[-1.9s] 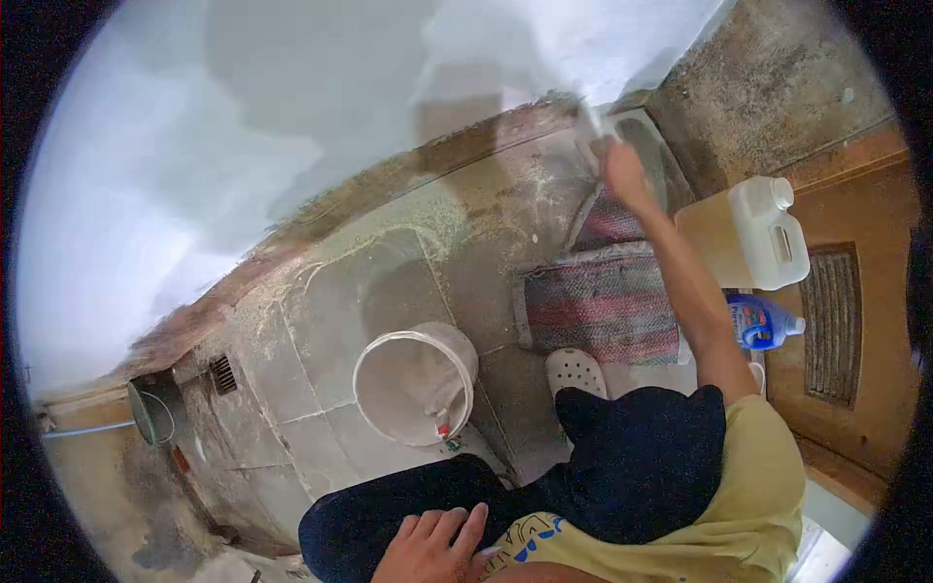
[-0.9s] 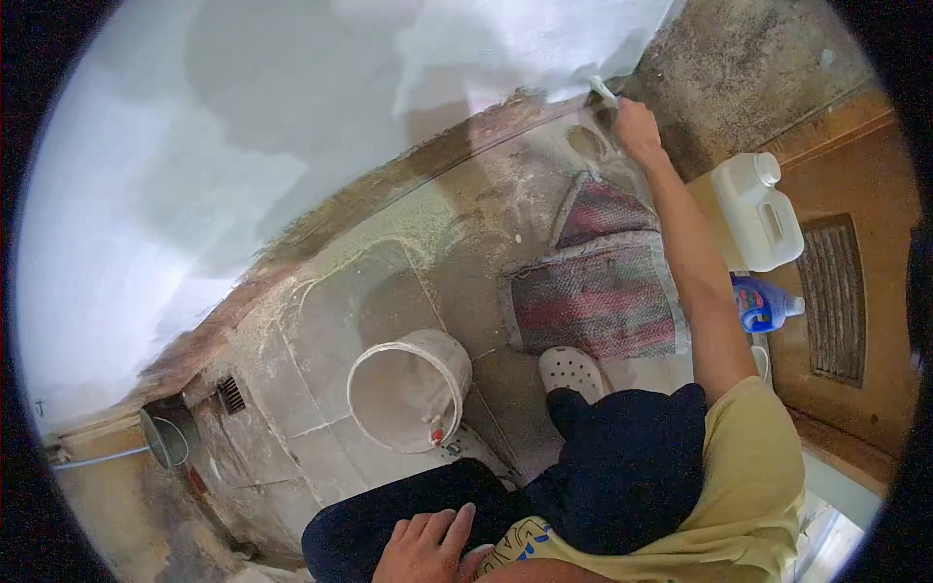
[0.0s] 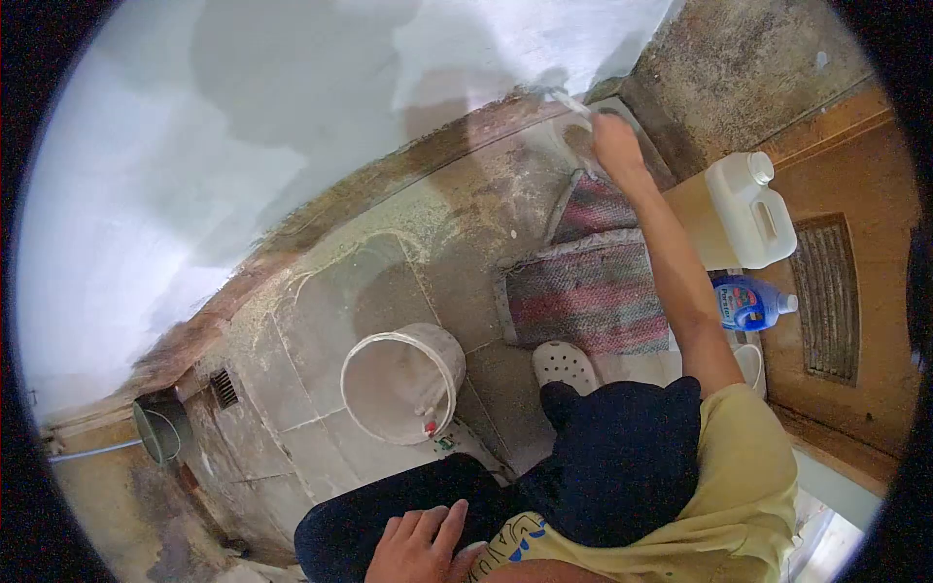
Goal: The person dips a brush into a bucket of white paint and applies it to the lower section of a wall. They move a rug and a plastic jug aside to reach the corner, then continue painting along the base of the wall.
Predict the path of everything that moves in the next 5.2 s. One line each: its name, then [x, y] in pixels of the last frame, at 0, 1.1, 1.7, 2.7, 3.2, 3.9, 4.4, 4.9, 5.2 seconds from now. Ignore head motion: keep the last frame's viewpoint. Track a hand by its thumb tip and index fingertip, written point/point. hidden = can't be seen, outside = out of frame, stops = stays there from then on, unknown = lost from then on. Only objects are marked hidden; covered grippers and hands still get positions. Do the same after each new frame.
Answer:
wide white paintbrush: [573, 105] [604, 116] [635, 91] [624, 94] [516, 123] [527, 120] [371, 181] [286, 350] [326, 353]
left hand: [477, 559]/[461, 503] [466, 561]/[453, 503] [469, 559]/[452, 502] [470, 548]/[455, 490] [468, 551]/[453, 492] [459, 544]/[439, 500] [408, 568]/[413, 534] [351, 384]/[391, 376] [363, 405]/[395, 410]
right hand: [599, 123]/[597, 120] [623, 139]/[621, 134] [635, 109]/[643, 111] [625, 116]/[627, 116] [527, 158]/[531, 145] [536, 154]/[540, 143] [432, 191]/[449, 213] [346, 328]/[390, 407] [373, 430]/[403, 447]

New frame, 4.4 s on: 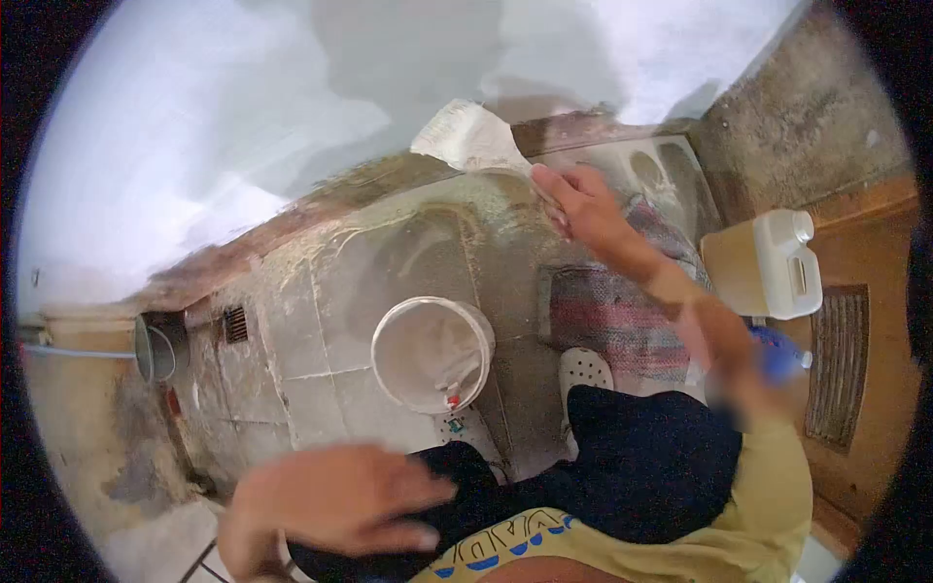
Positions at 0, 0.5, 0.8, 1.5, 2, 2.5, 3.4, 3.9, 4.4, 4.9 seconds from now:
wide white paintbrush: [478, 143] [356, 276] [397, 288] [417, 363] [440, 333] [440, 339] [382, 358] [381, 361] [376, 361] [449, 186]
left hand: [428, 527]/[438, 493] [419, 323]/[457, 326] [424, 347]/[453, 360] [388, 390]/[379, 387] [432, 367]/[425, 361] [437, 370]/[433, 366] [347, 376]/[352, 368] [368, 374]/[366, 366] [357, 369]/[354, 363] [422, 219]/[411, 237]
right hand: [535, 166]/[540, 193] [438, 263]/[454, 353] [426, 375]/[445, 403] [611, 345]/[621, 325] [605, 362]/[616, 341] [591, 360]/[601, 338] [594, 344]/[610, 330] [600, 370]/[606, 356] [595, 359]/[599, 347] [562, 333]/[565, 331]

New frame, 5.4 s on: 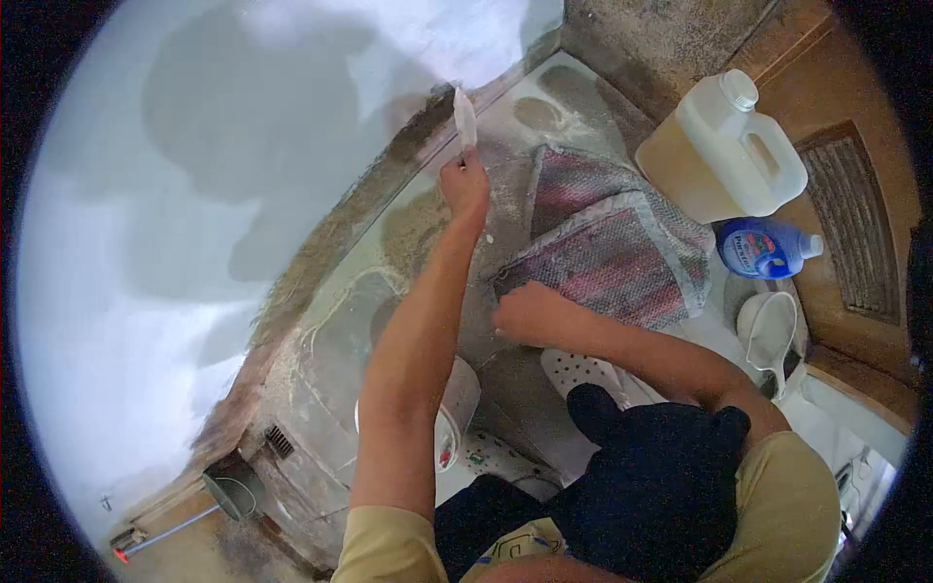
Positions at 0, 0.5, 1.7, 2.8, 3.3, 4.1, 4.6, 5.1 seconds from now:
wide white paintbrush: [465, 122] [454, 112] [464, 124] [464, 113] [439, 120] [447, 130] [443, 138] [441, 139]
left hand: [469, 142]/[473, 163] [463, 132]/[476, 150] [478, 144]/[476, 163] [467, 134]/[473, 156] [445, 139]/[456, 164] [449, 146]/[457, 167] [442, 152]/[455, 172] [440, 153]/[451, 176]
right hand: [509, 325]/[514, 317] [518, 310]/[523, 308] [524, 308]/[534, 302] [529, 312]/[541, 302] [528, 314]/[539, 305] [536, 317]/[549, 306] stops

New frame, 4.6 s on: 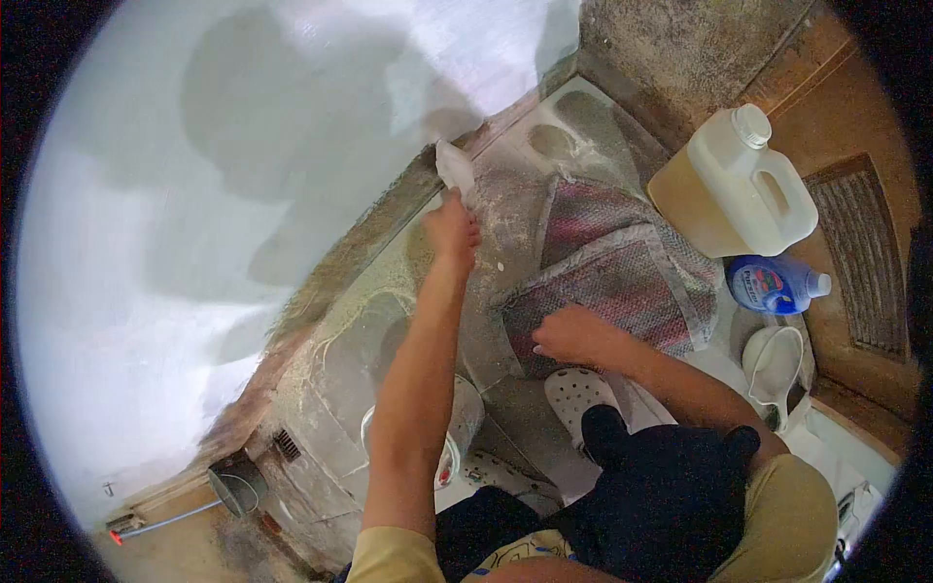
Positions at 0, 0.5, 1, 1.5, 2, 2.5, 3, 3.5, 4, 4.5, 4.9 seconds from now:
wide white paintbrush: [455, 169] [453, 170] [456, 170] [453, 164] [467, 177] [460, 160] [556, 92] [387, 234] [490, 120] [320, 318] [293, 386]
left hand: [454, 183]/[467, 203] [452, 184]/[462, 207] [455, 185]/[464, 207] [453, 174]/[463, 193] [466, 188]/[477, 210] [460, 169]/[472, 190] [558, 111]/[553, 134] [404, 248]/[417, 265] [505, 136]/[516, 155] [336, 338]/[349, 347] [308, 419]/[315, 428]
right hand: [540, 351]/[555, 339] [542, 347]/[552, 339] [539, 349]/[548, 342] [540, 352]/[550, 344] [543, 352]/[553, 343] [540, 356]/[550, 347] [543, 369]/[556, 357] [521, 364]/[532, 355] [543, 388]/[554, 379] [512, 381]/[520, 372] [541, 388]/[547, 374]

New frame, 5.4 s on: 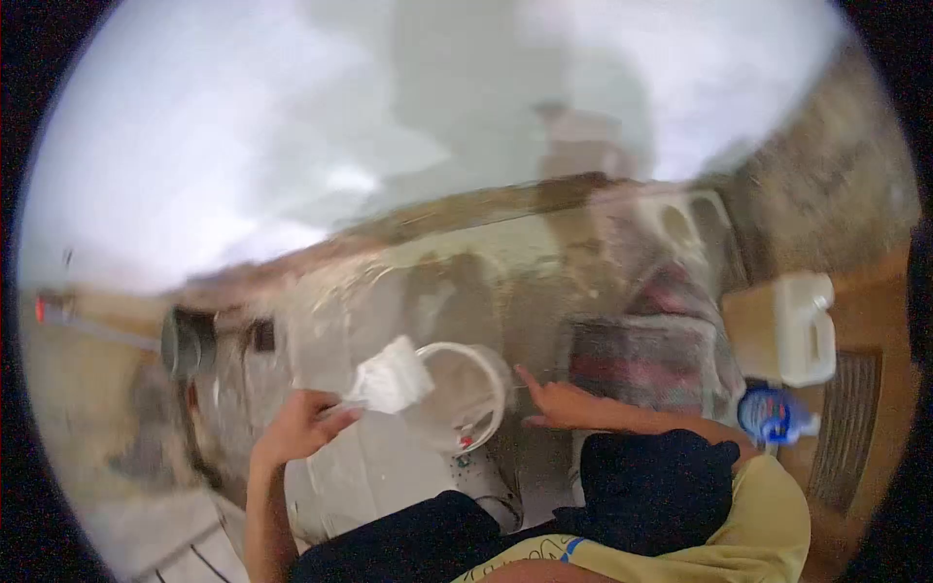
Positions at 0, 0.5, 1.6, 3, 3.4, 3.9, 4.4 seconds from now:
wide white paintbrush: [386, 380] [399, 421] [420, 410] [389, 397] [407, 411] stops
white paint bucket: [453, 398] [453, 398] [453, 398] [444, 396] [435, 405] [442, 405] [446, 403]
left hand: [354, 411]/[331, 426] [384, 454]/[373, 456] [400, 435]/[395, 428] [380, 419]/[377, 417] [383, 424]/[378, 414] stops
right hand: [528, 418]/[523, 364] [516, 411]/[507, 380] [491, 366]/[486, 364] [483, 368]/[493, 374] [450, 348]/[450, 351] [463, 353]/[468, 358] [466, 356]/[476, 363]

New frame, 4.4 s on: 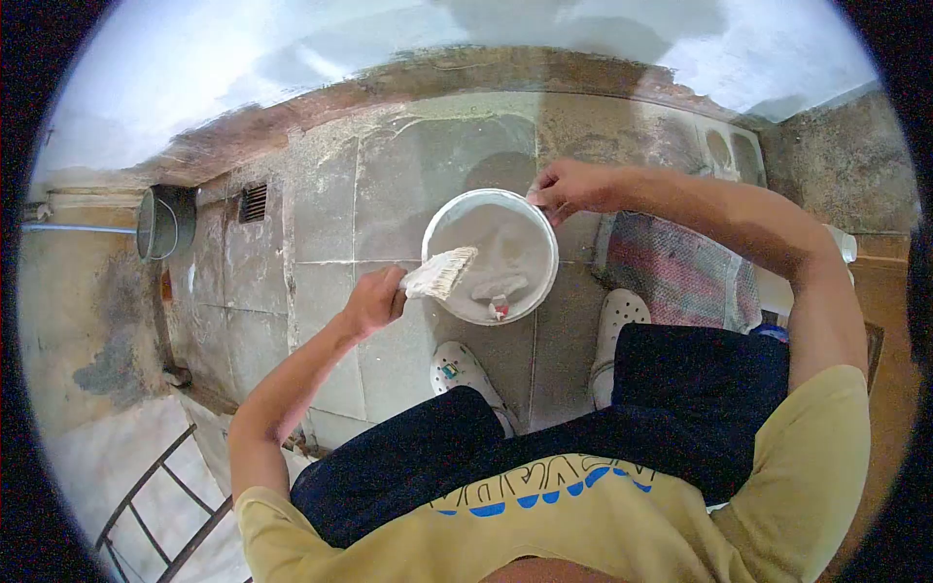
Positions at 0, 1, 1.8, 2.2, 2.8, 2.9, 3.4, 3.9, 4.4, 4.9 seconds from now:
wide white paintbrush: [436, 275] [435, 278] [439, 275] [439, 277] [448, 266] [449, 263] [452, 264] [453, 249] [499, 249] [518, 242]
left hand: [401, 288]/[403, 275] [403, 290]/[408, 277] [405, 288]/[411, 275] [406, 287]/[410, 274] [411, 286]/[407, 281] [413, 286]/[406, 282] [416, 285]/[417, 271] [417, 276]/[411, 265] [476, 271]/[468, 270] [504, 262]/[500, 259]
right hand: [528, 200]/[533, 213] [539, 205]/[549, 214] [538, 187]/[550, 200] [532, 172]/[546, 184] [534, 167]/[549, 175] [534, 160]/[549, 173] [531, 173]/[532, 171] [512, 190]/[511, 196] [522, 199]/[523, 196] [525, 199]/[528, 196]

